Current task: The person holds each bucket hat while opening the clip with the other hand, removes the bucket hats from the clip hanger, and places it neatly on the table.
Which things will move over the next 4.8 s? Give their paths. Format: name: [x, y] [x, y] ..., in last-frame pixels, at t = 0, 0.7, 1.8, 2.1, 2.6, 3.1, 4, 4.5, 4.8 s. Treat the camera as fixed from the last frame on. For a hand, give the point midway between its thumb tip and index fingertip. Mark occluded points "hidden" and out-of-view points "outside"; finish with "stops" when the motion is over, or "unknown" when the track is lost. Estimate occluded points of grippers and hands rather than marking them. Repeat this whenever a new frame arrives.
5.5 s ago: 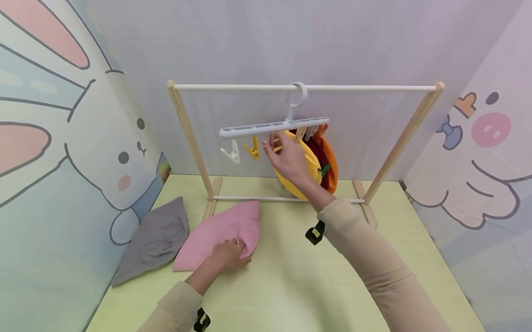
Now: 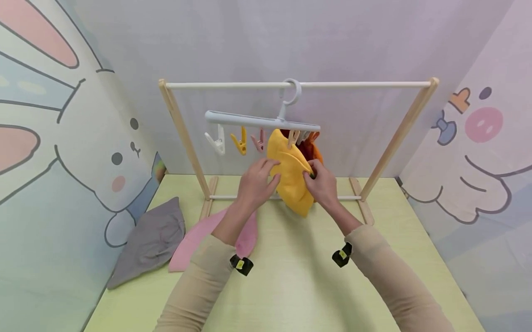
yellow bucket hat: [291, 173] [293, 184] [292, 200] [292, 200] [291, 202] [290, 202] [284, 199] [282, 213] [282, 224]
white clip hanger: [263, 122] [263, 122] [262, 119] [261, 119] [259, 118] [257, 117] [253, 117] stops
left hand: [280, 170] [291, 158] [293, 146] [294, 144] [292, 143] [289, 141] [277, 141] stops
right hand: [306, 169] [301, 173] [295, 183] [293, 185] [291, 187] [287, 188] [288, 184] [287, 193] [285, 205]

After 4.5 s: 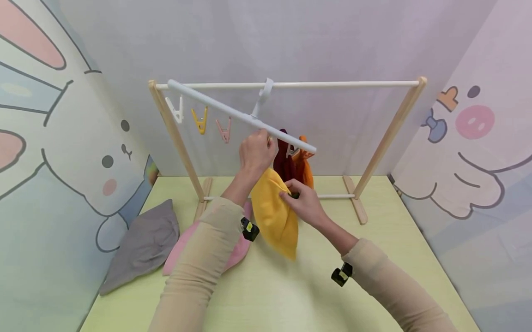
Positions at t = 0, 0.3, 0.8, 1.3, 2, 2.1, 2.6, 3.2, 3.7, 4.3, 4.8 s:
yellow bucket hat: [275, 213] [275, 224] [279, 239] [281, 242] stops
left hand: [268, 142] [269, 141] [269, 142] [271, 142] [274, 144] [274, 144] [275, 144] [277, 144] stops
right hand: [280, 193] [278, 205] [284, 217] [294, 219] [301, 219] [302, 219] [302, 216] [305, 209] [305, 190] [302, 180] [296, 177]

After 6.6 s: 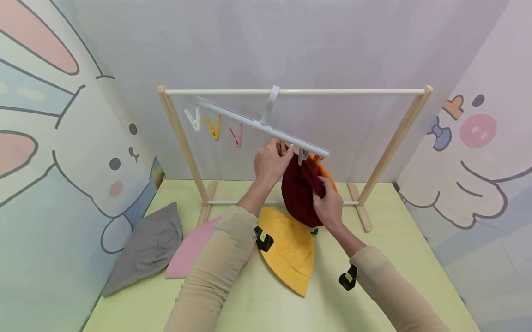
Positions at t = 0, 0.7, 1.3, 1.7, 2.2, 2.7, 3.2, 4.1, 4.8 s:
dark red bucket hat: [303, 191] [302, 198] [302, 200] [300, 204] [299, 209] [297, 219] [296, 220] [298, 221] [305, 222]
left hand: [288, 149] [286, 150] [283, 146] [288, 153] [296, 159] [298, 163] [296, 163] stops
right hand: [316, 184] [318, 191] [318, 193] [314, 195] [310, 197] [301, 201] [297, 204] [303, 202] [313, 204]

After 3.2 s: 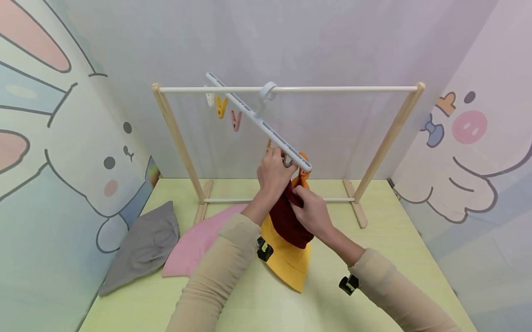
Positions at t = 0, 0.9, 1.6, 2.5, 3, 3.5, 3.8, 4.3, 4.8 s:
dark red bucket hat: [290, 217] [292, 217] [300, 218] [315, 222] [324, 220] [328, 226] [330, 234] [337, 238] [339, 240]
white clip hanger: [259, 123] [261, 123] [260, 124] [258, 122] [257, 126] [248, 125] stops
left hand: [291, 160] [289, 159] [288, 159] [289, 159] [292, 157] [291, 150] stops
right hand: [292, 201] [298, 199] [308, 200] [327, 207] [342, 207] [344, 212] [344, 217] [352, 217] [353, 220]

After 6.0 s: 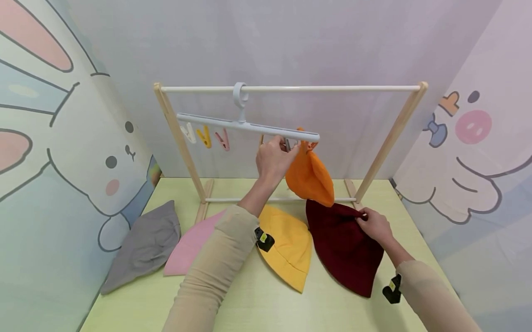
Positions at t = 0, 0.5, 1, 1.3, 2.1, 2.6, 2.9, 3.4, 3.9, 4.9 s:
right hand: [361, 218] [365, 218] [367, 221] [369, 223] [367, 221] [363, 222] [361, 215] [356, 203] [343, 194] [316, 193]

